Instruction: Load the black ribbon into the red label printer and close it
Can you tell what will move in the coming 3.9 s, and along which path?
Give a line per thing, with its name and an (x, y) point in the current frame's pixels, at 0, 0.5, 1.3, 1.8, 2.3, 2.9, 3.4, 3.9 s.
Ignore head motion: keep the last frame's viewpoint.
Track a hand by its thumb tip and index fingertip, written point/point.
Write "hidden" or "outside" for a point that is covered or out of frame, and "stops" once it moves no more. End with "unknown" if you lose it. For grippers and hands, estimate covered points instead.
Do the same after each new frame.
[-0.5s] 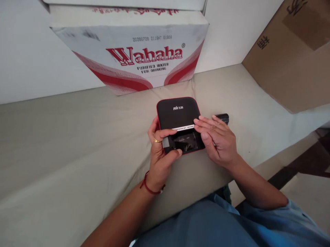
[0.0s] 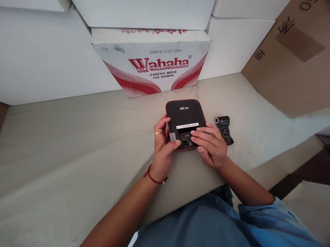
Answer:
thicker black ribbon roll: (182, 122) (182, 122) (182, 122) (182, 122) (184, 121) (222, 118) (207, 118) (207, 118)
left hand: (181, 140)/(171, 121) (174, 138)/(160, 109) (174, 136)/(160, 107) (173, 134)/(162, 110) (155, 119)/(159, 124) (165, 121)/(161, 124) (168, 129)/(162, 131) (159, 118)/(164, 126)
right hand: (199, 148)/(189, 140) (200, 145)/(191, 137) (198, 141)/(191, 140) (193, 109)/(194, 116) (191, 120)/(186, 119) (224, 117)/(225, 111) (224, 119)/(218, 113) unknown

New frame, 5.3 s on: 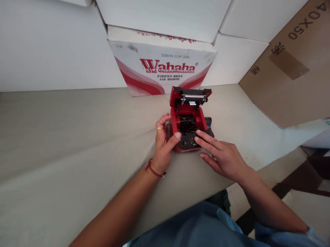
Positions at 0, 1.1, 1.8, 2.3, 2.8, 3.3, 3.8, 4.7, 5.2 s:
left hand: (179, 133)/(171, 118) (198, 152)/(212, 142) (196, 152)/(206, 146) (194, 155)/(206, 144) (181, 136)/(169, 105) (181, 138)/(170, 106) (181, 138)/(168, 104) (181, 137)/(169, 103) (181, 136)/(174, 107)
right hand: (202, 153)/(192, 140) (234, 105)/(220, 93) (201, 135)/(194, 125) (202, 135)/(195, 123) (202, 138)/(195, 124) (202, 139)/(197, 123) (201, 123)/(194, 114) (208, 120)/(204, 124) (187, 117)/(196, 129)

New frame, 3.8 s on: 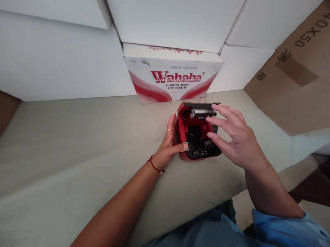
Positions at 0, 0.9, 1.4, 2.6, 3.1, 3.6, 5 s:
thicker black ribbon roll: (215, 129) (215, 129) (215, 129) (215, 129) (216, 128) (248, 148) (195, 131)
thinner black ribbon roll: (194, 132) (194, 132) (194, 132) (249, 135) (232, 134) stops
left hand: (189, 146)/(176, 112) (189, 145)/(176, 111) (189, 145)/(181, 114) (187, 141)/(181, 114) (183, 136)/(179, 114) (183, 136)/(180, 116) (204, 169)/(217, 159)
right hand: (209, 133)/(202, 123) (215, 129)/(210, 132) (195, 125)/(202, 136) (252, 139)/(245, 136) (212, 129)/(204, 123) (253, 154)/(238, 143) (209, 166)/(199, 153)

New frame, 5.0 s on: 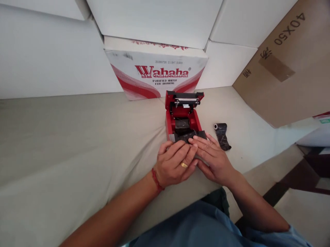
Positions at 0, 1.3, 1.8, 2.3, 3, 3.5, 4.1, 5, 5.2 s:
thicker black ribbon roll: (182, 125) (182, 125) (182, 125) (182, 125) (182, 125) (182, 125) (180, 125) (205, 125) (203, 124)
left hand: (192, 161)/(201, 149) (187, 150)/(194, 149) (174, 147)/(178, 130) (173, 138)/(173, 125) (174, 139)/(162, 108) (171, 139)/(162, 113) (172, 138)/(170, 114) (170, 134)/(168, 115) (170, 134)/(168, 115)
right hand: (196, 158)/(185, 145) (197, 135)/(191, 128) (194, 136)/(192, 129) (196, 140)/(191, 136) (196, 146)/(189, 143) (199, 136)/(192, 141) (184, 123)/(182, 122) (208, 124)/(205, 119) (215, 125)/(209, 117)

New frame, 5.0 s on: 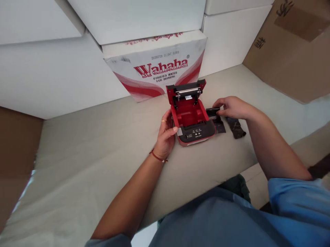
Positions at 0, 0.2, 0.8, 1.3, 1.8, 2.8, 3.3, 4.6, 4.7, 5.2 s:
thinner black ribbon roll: (234, 122) (231, 115) (253, 125) (189, 113) (188, 115) stops
left hand: (177, 127)/(174, 109) (177, 127)/(174, 109) (176, 126)/(173, 109) (177, 126)/(173, 109) (177, 126)/(174, 109) (206, 146)/(216, 133) (202, 146)/(214, 135) (183, 130)/(172, 109) (181, 133)/(165, 106) (181, 132)/(166, 105)
right hand: (217, 112)/(213, 107) (226, 111)/(218, 104) (245, 115)/(242, 109) (193, 114)/(185, 108) (195, 118)/(187, 119) (211, 136)/(205, 130) (206, 82)/(193, 79) (207, 126)/(199, 126) (208, 132)/(198, 132) (208, 134)/(199, 133)

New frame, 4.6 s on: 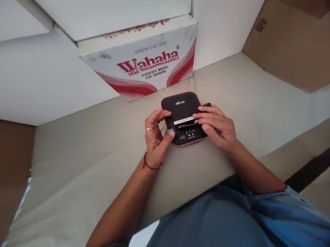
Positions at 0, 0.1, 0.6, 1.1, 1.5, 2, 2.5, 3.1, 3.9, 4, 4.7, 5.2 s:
thicker black ribbon roll: (207, 106) (207, 106) (207, 106) (207, 106) (207, 106) (207, 106) (207, 106) (250, 127) (181, 113) (181, 113) stops
thinner black ribbon roll: (182, 116) (182, 116) (182, 116) (182, 116) (182, 116) (190, 111) (221, 103) (218, 106) stops
left hand: (174, 133)/(161, 111) (173, 135)/(154, 107) (173, 134)/(156, 105) (173, 133)/(164, 107) (171, 132)/(166, 107) (171, 132)/(166, 107) (171, 132)/(166, 108) (170, 132)/(166, 108) (171, 132)/(166, 107) (170, 132)/(166, 108) (170, 131)/(166, 108) (170, 131)/(164, 108)
right hand: (201, 126)/(193, 126) (201, 133)/(192, 133) (201, 135)/(192, 134) (194, 132)/(193, 135) (187, 114)/(185, 115) (197, 116)/(195, 110) (218, 103)/(213, 97) (234, 114)/(225, 105) (187, 112)/(180, 108) (186, 113)/(179, 109) (199, 143)/(187, 138) (195, 143)/(182, 136)

